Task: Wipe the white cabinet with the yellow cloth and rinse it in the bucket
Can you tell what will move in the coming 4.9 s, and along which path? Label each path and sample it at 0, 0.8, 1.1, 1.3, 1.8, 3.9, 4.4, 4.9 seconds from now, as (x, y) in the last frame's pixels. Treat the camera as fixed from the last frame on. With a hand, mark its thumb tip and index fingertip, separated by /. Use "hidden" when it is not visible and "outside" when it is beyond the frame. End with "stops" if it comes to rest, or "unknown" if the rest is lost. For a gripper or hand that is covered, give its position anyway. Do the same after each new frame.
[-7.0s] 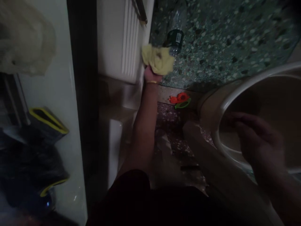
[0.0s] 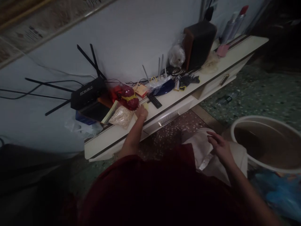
yellow cloth: (145, 109) (141, 117) (161, 111) (165, 105) (144, 115) (146, 133) (117, 137) (125, 125)
clear bag of beige snacks: (120, 116) (120, 116) (120, 116) (120, 116) (120, 116) (120, 116) (120, 116) (127, 116)
left hand: (144, 108)/(142, 105) (151, 114)/(154, 110) (170, 118)/(175, 114) (173, 106)/(177, 101) (153, 116)/(153, 111) (138, 125)/(139, 125) (111, 122)/(120, 126) (124, 118)/(123, 117)
right hand: (208, 137)/(206, 133) (236, 152)/(233, 148) (243, 156)/(240, 150) (246, 158)/(243, 153) (242, 159)/(240, 154) unknown

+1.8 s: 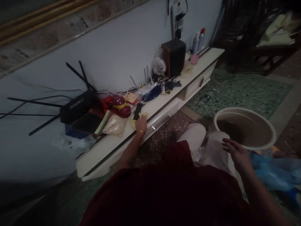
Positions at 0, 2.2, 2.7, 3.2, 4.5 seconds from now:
yellow cloth: (138, 121) (141, 139) (113, 146) (120, 133) (196, 66)
clear bag of beige snacks: (113, 124) (113, 124) (113, 124) (121, 124) (194, 62)
left hand: (146, 121)/(146, 116) (133, 131)/(134, 131) (106, 132)/(115, 135) (118, 126)/(118, 125) (195, 59)/(191, 64)

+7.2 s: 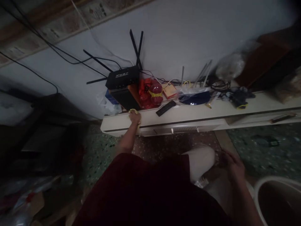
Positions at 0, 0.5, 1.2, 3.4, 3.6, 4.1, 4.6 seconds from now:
yellow cloth: (135, 115) (154, 113) (160, 107) (195, 129) (235, 141) (276, 199) (276, 199)
left hand: (137, 113)/(134, 111) (154, 117)/(157, 113) (155, 114)/(159, 108) (235, 146)/(237, 146) outside outside outside
right hand: (224, 154)/(223, 151) (218, 159)/(220, 155) (225, 172)/(227, 168) (258, 210)/(257, 206) outside outside outside

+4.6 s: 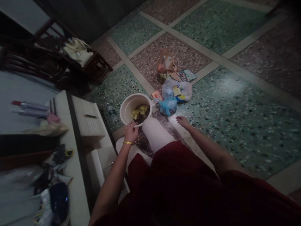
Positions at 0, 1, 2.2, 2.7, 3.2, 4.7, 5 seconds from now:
red and cream medicine box: (157, 96) (156, 95) (168, 95) (164, 94) (159, 90) (166, 93) (167, 96)
blue plastic bag: (167, 107) (167, 107) (167, 107) (167, 107) (167, 107) (186, 99) (196, 102)
left hand: (137, 127)/(138, 124) (156, 100)/(159, 96) unknown
right hand: (175, 118)/(176, 118) (155, 102)/(159, 96) (170, 97)/(169, 99) (173, 94)/(172, 97) (177, 91)/(178, 92) (178, 90)/(179, 94) (202, 90)/(198, 91)

